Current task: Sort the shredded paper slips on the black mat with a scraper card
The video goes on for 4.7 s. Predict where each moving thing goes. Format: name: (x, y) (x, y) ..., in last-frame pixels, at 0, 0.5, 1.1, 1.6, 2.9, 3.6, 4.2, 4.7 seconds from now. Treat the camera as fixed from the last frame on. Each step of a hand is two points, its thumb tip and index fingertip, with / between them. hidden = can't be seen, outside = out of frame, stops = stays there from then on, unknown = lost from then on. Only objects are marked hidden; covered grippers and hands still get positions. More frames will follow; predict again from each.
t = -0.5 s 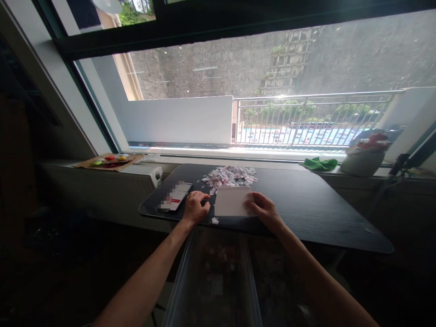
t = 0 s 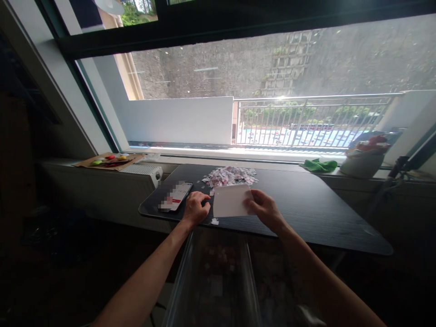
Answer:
pale rectangular scraper card: (232, 202) (244, 203) (227, 205) (236, 201) (276, 199) (278, 205) (274, 209) (278, 213)
small clump of white paper slips: (215, 221) (215, 221) (217, 223) (242, 220) (258, 218) (258, 218) (261, 224) (262, 229)
right hand: (246, 201)/(243, 194) (257, 201)/(254, 196) (243, 201)/(239, 197) (251, 199)/(248, 195) (293, 200)/(288, 194) (292, 204)/(288, 201) (288, 208)/(283, 205) (293, 208)/(287, 205)

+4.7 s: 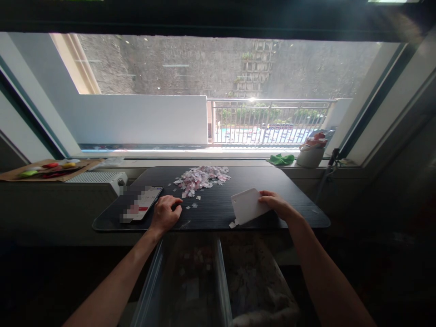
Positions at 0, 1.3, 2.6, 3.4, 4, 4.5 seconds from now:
pale rectangular scraper card: (248, 206) (247, 207) (209, 196) (208, 204) (205, 206) (203, 201)
small clump of white paper slips: (234, 223) (232, 234) hidden hidden hidden hidden
right hand: (260, 200)/(255, 197) (258, 201)/(254, 199) (221, 194)/(219, 190) (220, 198)/(217, 195) (218, 199)/(216, 195) (214, 199)/(215, 194)

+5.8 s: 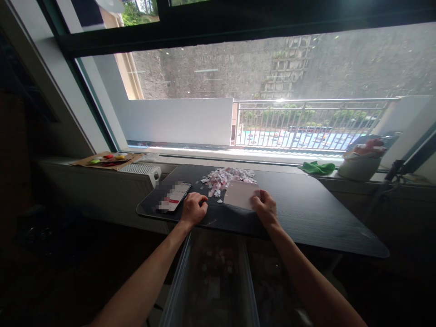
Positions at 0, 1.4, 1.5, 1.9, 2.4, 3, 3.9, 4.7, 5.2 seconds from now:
pale rectangular scraper card: (241, 195) (277, 211) (276, 211) (276, 211) (275, 206) (229, 182) (251, 191) (251, 193) (250, 196)
right hand: (253, 196)/(253, 192) (295, 203)/(287, 201) (294, 203)/(286, 202) (296, 203)/(288, 202) (295, 202)/(289, 199) (240, 187)/(241, 183) (263, 194)/(261, 188) (266, 196)/(264, 190) (265, 197)/(262, 191)

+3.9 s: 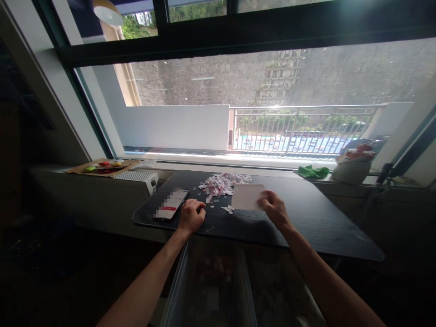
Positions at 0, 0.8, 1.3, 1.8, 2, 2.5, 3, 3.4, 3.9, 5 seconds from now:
pale rectangular scraper card: (248, 197) (248, 199) (247, 202) (244, 200) (240, 202) (241, 205) (245, 205) (247, 207) (249, 205) (268, 199)
right hand: (260, 199)/(258, 193) (263, 202)/(261, 195) (262, 203)/(259, 197) (258, 203)/(257, 197) (253, 204)/(253, 198) (258, 206)/(255, 199) (260, 204)/(257, 198) (261, 205)/(257, 199) (263, 204)/(260, 198) (283, 201)/(280, 194)

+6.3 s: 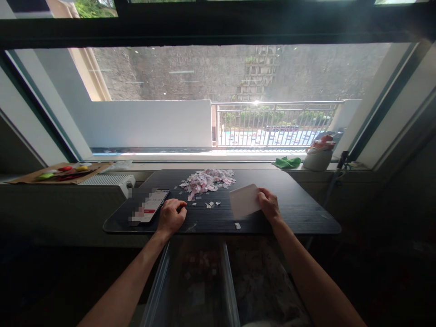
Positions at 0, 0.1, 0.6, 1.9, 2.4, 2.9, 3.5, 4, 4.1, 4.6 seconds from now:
pale rectangular scraper card: (245, 201) (244, 204) (244, 209) (225, 200) (223, 200) (218, 206) (218, 201) (225, 193) (231, 192) (231, 193)
right hand: (259, 194)/(252, 191) (258, 194)/(251, 192) (257, 195)/(250, 195) (238, 196)/(235, 190) (235, 197)/(232, 191) (230, 201)/(227, 195) (231, 197)/(230, 192) (238, 193)/(238, 187) (241, 192)/(240, 187) (245, 193)/(243, 187)

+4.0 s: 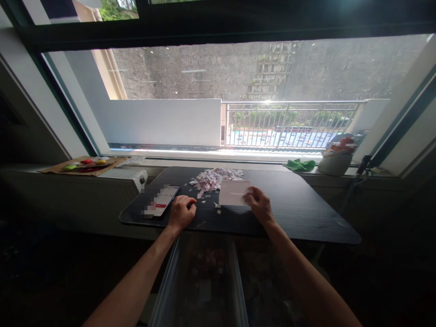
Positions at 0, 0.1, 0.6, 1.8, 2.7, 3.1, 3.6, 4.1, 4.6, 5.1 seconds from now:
pale rectangular scraper card: (234, 193) (240, 192) (240, 193) (228, 206) (241, 191) (240, 193) (246, 189) (244, 191) (242, 191) (232, 191)
left hand: (192, 205)/(196, 204) (192, 205)/(196, 204) (192, 205)/(196, 204) (192, 205)/(196, 204) (192, 205)/(196, 204) (193, 205)/(196, 203) (188, 203)/(184, 191) (193, 206)/(195, 204) stops
right hand: (248, 193)/(248, 188) (251, 193)/(250, 188) (255, 194)/(252, 188) (241, 201)/(238, 195) (252, 193)/(251, 188) (253, 194)/(251, 189) (258, 191)/(258, 186) (258, 192)/(257, 188) (255, 193)/(254, 187) (246, 190)/(243, 186)

